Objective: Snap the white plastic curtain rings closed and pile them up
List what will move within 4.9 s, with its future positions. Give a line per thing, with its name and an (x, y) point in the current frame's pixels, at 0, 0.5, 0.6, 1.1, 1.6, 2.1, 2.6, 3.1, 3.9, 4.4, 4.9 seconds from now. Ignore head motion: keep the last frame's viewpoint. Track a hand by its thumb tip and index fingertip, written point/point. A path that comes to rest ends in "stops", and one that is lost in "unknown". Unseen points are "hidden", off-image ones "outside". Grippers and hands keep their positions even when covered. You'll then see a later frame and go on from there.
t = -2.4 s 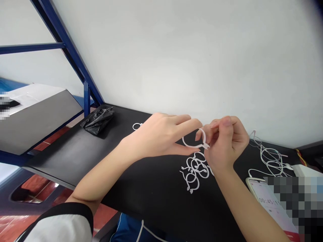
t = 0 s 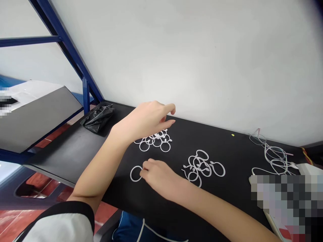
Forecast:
white plastic curtain ring: (137, 173) (184, 135) (186, 134) (188, 136) (189, 137) (189, 137) (188, 137) (188, 137) (187, 138) (188, 139) (189, 140)
left hand: (172, 121)/(172, 116) (230, 173)/(197, 127) (225, 166)/(198, 125) (205, 140)/(195, 133) (204, 136)/(194, 133) (205, 137)/(195, 133) (204, 136)/(195, 133) (203, 136)/(194, 133) (201, 135)/(195, 135) (201, 137)/(196, 135) (203, 142)/(198, 134)
right hand: (152, 176)/(149, 179) (204, 137)/(200, 140) (209, 138)/(202, 142) (206, 138)/(205, 134) (210, 139)/(208, 136) (212, 137)/(213, 140) (212, 134)/(213, 141) (211, 134)/(212, 141) (211, 136)/(209, 140) (211, 136)/(211, 140) (211, 137)/(213, 142)

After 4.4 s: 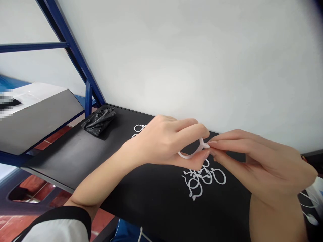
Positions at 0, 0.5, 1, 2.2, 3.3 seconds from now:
left hand: (203, 145)/(199, 143) (206, 150)/(201, 142) stops

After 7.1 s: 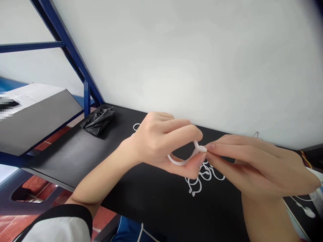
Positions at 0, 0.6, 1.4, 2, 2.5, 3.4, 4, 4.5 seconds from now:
white plastic curtain ring: (191, 181) (191, 181) (191, 181) (191, 181) (191, 181) (192, 180) (191, 165) (200, 160)
white plastic curtain ring: (195, 185) (195, 185) (195, 185) (195, 185) (195, 185) (195, 185) (197, 169) (196, 166)
left hand: (195, 147)/(191, 147) (199, 146)/(193, 146) (206, 153)/(185, 122) (189, 123)/(180, 121) (188, 123)/(179, 121) (188, 124)/(179, 123) (191, 128)/(182, 127) (192, 132)/(183, 130)
right hand: (203, 148)/(201, 154) (203, 145)/(201, 153) (199, 138)/(199, 141) (177, 146)/(179, 149) (184, 155)/(182, 157) (194, 171)/(184, 173) (192, 155)/(188, 156) (199, 149)/(195, 146)

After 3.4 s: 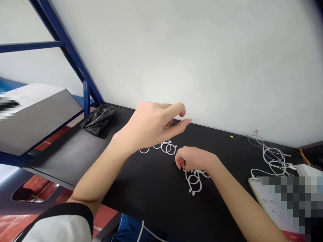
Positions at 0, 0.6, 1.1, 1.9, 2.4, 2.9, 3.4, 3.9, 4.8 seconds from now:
white plastic curtain ring: (191, 177) (189, 161) (198, 156) (200, 140) (199, 141) (202, 149) (202, 164) stops
white plastic curtain ring: (195, 184) (194, 163) (193, 160) (193, 148) (195, 142) (193, 140) (185, 142) (190, 143) (191, 149)
left hand: (186, 121)/(178, 120) (189, 125)/(181, 124) (191, 128)/(182, 127) (191, 147)/(183, 145) (190, 139)/(182, 141) (189, 136)/(183, 137) (186, 139)/(177, 141) (191, 140)/(180, 138) (191, 138)/(180, 137)
right hand: (193, 168)/(183, 171) (191, 152)/(187, 153) (197, 147)/(194, 144) (208, 132)/(218, 134) (207, 133)/(218, 136) (207, 140)/(212, 138) (203, 154)/(203, 153) (201, 153)/(194, 151) (198, 152)/(191, 149)

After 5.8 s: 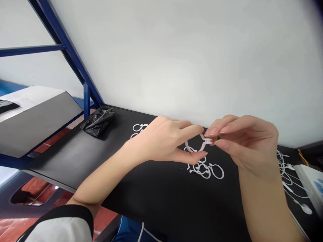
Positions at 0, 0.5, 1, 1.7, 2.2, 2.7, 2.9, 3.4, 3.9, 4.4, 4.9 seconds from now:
white plastic curtain ring: (195, 143) (195, 140) (195, 141) (193, 135) (191, 136) (194, 140) (194, 140) (194, 140) (195, 138) stops
left hand: (206, 152)/(196, 138) (205, 149)/(196, 135) (201, 146)/(197, 135) (200, 137)/(199, 127) (202, 140)/(194, 130) (205, 146)/(196, 132) (206, 148)/(198, 133) (207, 151)/(201, 132) (208, 150)/(204, 129) stops
right hand: (214, 142)/(226, 134) (206, 147)/(213, 141) (202, 146)/(208, 144) (206, 141)/(210, 135) (210, 139)/(215, 136) (215, 142)/(216, 143) (217, 143)/(218, 146) (217, 145)/(219, 150) (219, 143)/(222, 149) stops

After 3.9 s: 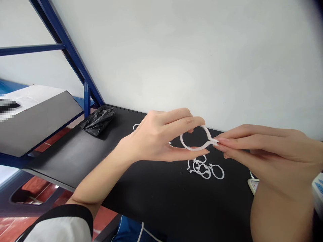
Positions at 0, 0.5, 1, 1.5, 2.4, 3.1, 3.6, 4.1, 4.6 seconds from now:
right hand: (220, 143)/(222, 149) (221, 141)/(221, 148) (219, 142)/(222, 148) (221, 142)/(224, 150) (220, 142)/(223, 149) (221, 142)/(219, 149) (221, 141)/(217, 147) stops

